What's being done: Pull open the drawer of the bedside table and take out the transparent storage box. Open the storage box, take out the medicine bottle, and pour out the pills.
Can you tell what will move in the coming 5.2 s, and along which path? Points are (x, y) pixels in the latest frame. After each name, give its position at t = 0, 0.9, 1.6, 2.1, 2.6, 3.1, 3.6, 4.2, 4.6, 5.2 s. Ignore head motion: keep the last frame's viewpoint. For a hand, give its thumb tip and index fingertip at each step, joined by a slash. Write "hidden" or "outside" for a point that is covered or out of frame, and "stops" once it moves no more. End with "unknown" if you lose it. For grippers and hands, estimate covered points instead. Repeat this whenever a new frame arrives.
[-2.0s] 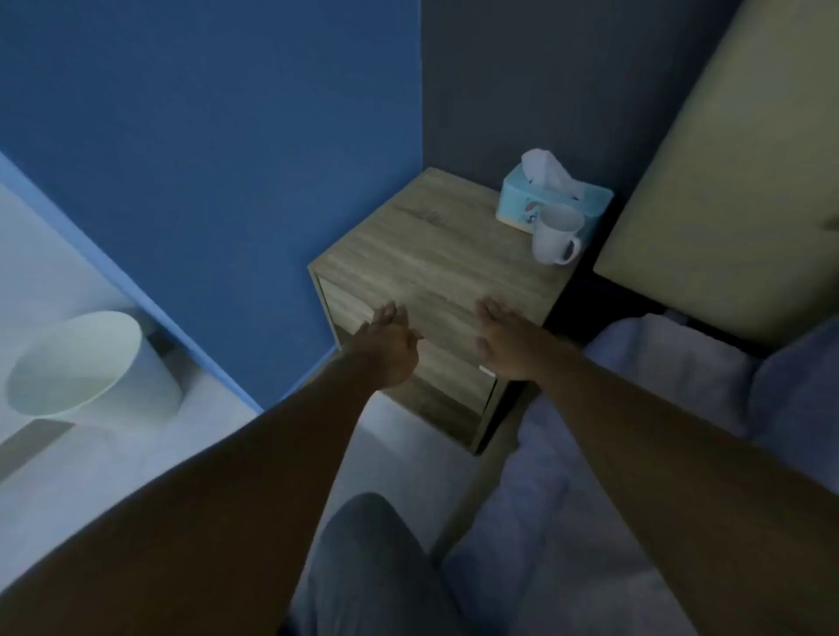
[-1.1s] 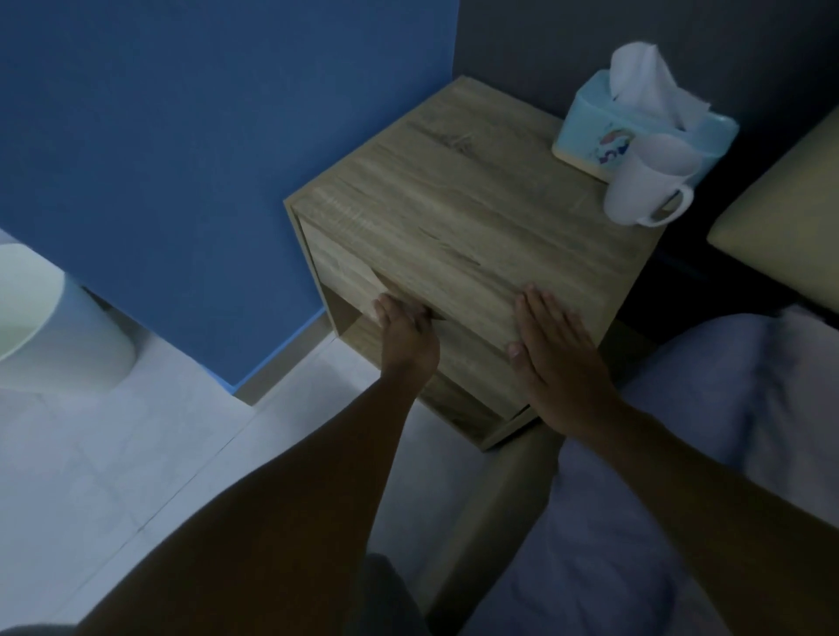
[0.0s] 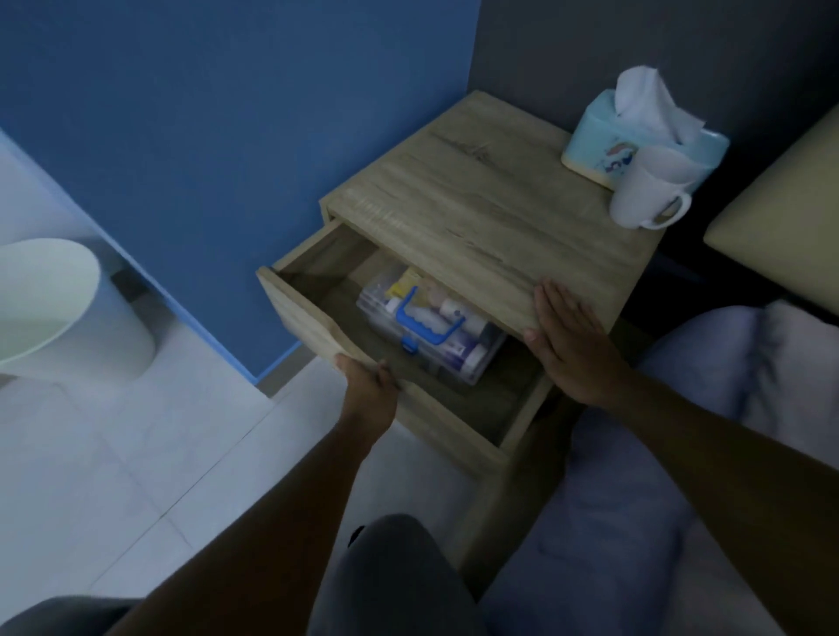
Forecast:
wooden drawer: (393, 361) (371, 389) (401, 376) stops
transparent storage box with blue handle: (430, 324) (430, 324) (404, 343) (391, 346) (376, 221) (402, 156) (414, 156) (404, 143) stops
left hand: (385, 361)/(346, 345) (359, 378)/(292, 327) (366, 309)/(356, 309) (350, 296)/(344, 307) (321, 157)/(304, 168) (351, 114)/(352, 132) (358, 108)/(360, 128) (384, 175)/(391, 193) (393, 173)/(390, 199) (385, 203)/(374, 200)
right hand: (529, 332)/(539, 291) (523, 334)/(525, 300) (448, 360)/(491, 331) (440, 365)/(490, 334) (450, 256)/(499, 230) (469, 177)/(504, 163) (472, 164)/(511, 150) (473, 171)/(489, 134) (475, 173)/(490, 141) (435, 204)/(487, 137)

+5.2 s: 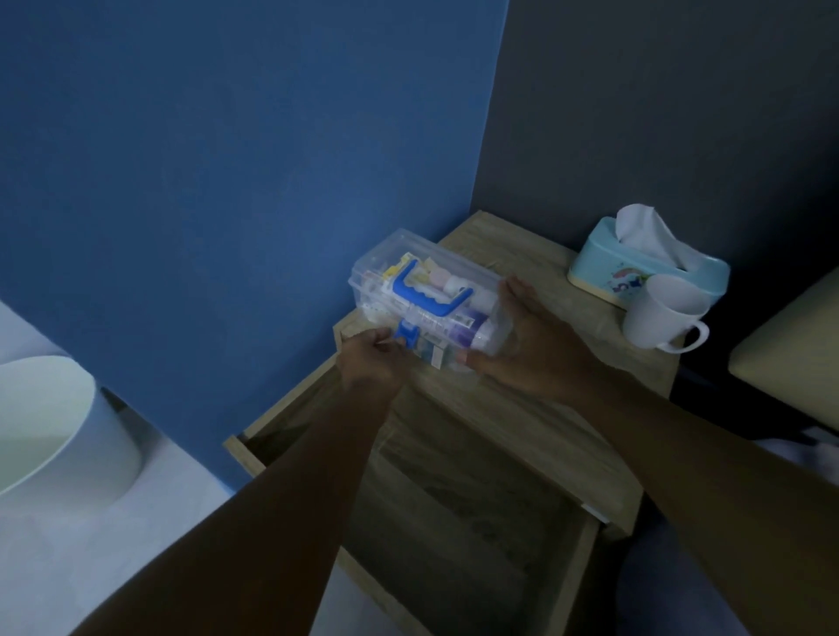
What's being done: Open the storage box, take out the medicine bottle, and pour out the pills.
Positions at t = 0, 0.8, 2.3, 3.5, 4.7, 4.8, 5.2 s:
small clear pill jar: hidden hidden hidden (537, 308) (561, 389) (560, 391) (560, 398)
round pink jar lid: (439, 277) (439, 277) (441, 267) (545, 298) (561, 376) (560, 375) (570, 374)
left hand: (401, 338)/(389, 331) (394, 351)/(398, 285) (382, 338)/(383, 268) (526, 300)/(548, 314) (544, 367)/(574, 388) (543, 371)/(571, 390) (541, 381)/(567, 401)
right hand: (457, 350)/(503, 277) (519, 259)/(527, 224) (434, 277)/(430, 261) (554, 306)/(553, 277) (567, 393)/(560, 331) (568, 391)/(563, 332) (578, 387)/(561, 357)

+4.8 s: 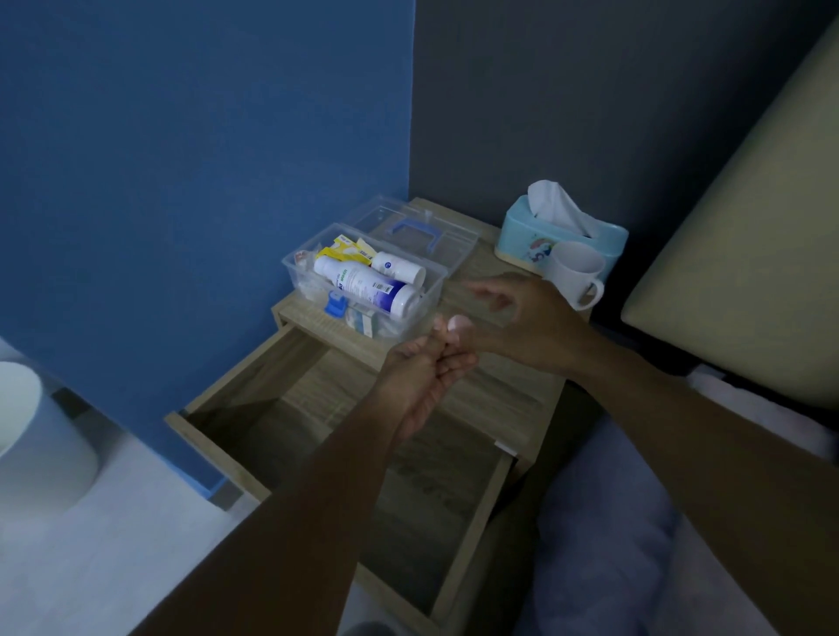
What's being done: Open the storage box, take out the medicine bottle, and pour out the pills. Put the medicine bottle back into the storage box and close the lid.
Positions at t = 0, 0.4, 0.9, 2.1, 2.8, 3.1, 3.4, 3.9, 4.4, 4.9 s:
small clear pill jar: (455, 336) (462, 346) (460, 355) (475, 370) stops
round pink jar lid: (459, 324) (466, 322) (508, 367) (507, 390) stops
white mug: (574, 274) (574, 274) (574, 274) (574, 274) (571, 276) (567, 274) (566, 276) (517, 296) (512, 318) (508, 317)
left hand: (445, 322)/(470, 337) (447, 333)/(470, 348) (458, 350)/(468, 353) (459, 343)/(462, 343) (450, 370)/(460, 330) (450, 367)/(458, 330) (451, 363)/(459, 329) (451, 367)/(460, 330) (450, 369)/(459, 328) (412, 383)/(425, 349)
right hand: (454, 332)/(457, 286) (468, 330)/(455, 306) (504, 365)/(502, 360) (508, 383)/(511, 372) (581, 295)/(602, 293) (584, 283)/(586, 289) (580, 282)/(579, 292) (552, 313)/(544, 318) (547, 338)/(540, 337) (565, 323)/(573, 310)

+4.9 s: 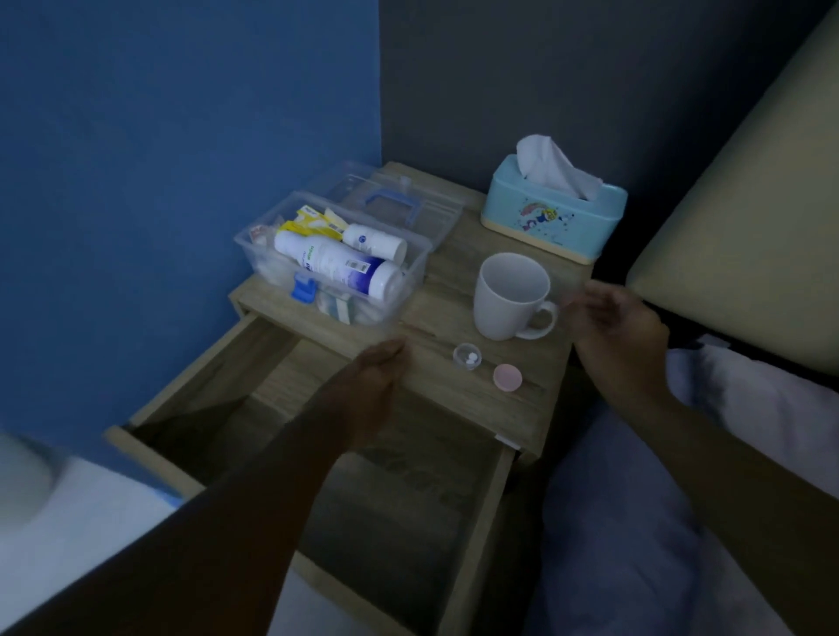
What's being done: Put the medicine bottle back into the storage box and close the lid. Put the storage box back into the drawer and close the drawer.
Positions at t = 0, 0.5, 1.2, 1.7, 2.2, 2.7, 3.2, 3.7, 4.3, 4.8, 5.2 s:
left hand: (400, 377)/(413, 336) (256, 307)/(242, 242) (280, 320)/(259, 242) (285, 316)/(257, 244) (302, 312)/(309, 295) (293, 302)/(303, 298) (286, 296)/(295, 290) (312, 266)/(299, 270) (302, 279)/(300, 286) (305, 286)/(304, 279) (251, 230)/(230, 213)
right hand: (573, 301)/(580, 286) (417, 238)/(422, 206) (436, 178)/(440, 187) (417, 166)/(420, 166) (376, 284)/(378, 249) (360, 282)/(364, 255) (362, 282)/(368, 256) (364, 283)/(371, 260) (365, 280)/(368, 258) (365, 281)/(367, 257) (374, 265)/(398, 230)

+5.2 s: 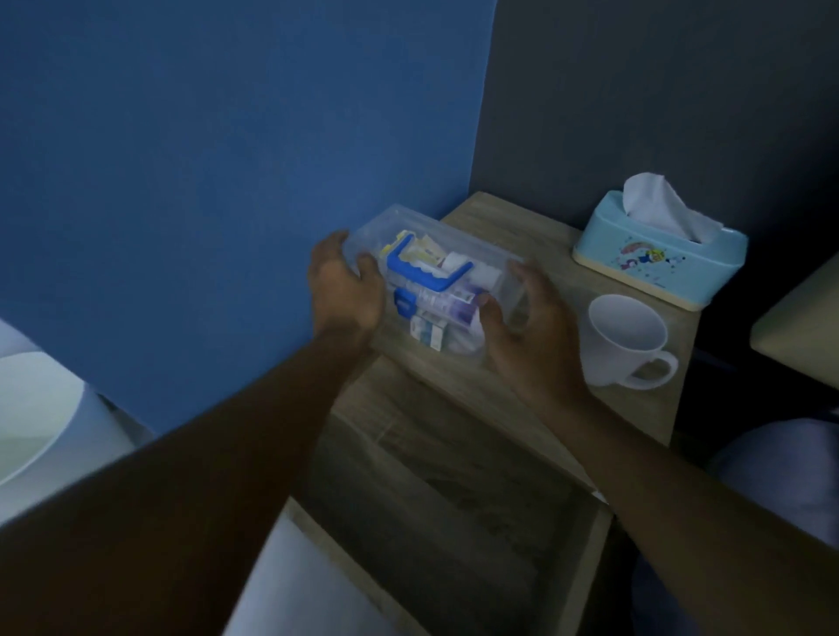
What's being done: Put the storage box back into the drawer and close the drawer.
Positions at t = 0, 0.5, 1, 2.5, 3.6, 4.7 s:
wooden drawer: (426, 488) (426, 488) (426, 488) (426, 488) (426, 488) (428, 453)
transparent storage box with blue handle: (435, 278) (436, 283) (424, 340) (423, 479) (412, 490) (412, 490)
left hand: (360, 252)/(340, 233) (375, 230)/(356, 242) (330, 268)/(327, 282) (369, 432)/(359, 403) (357, 609)/(359, 533) (441, 453)/(383, 412)
right hand: (483, 296)/(506, 261) (497, 285)/(495, 286) (509, 352)/(510, 334) (465, 528)/(494, 495) (586, 527)/(597, 469) (595, 513)/(598, 463)

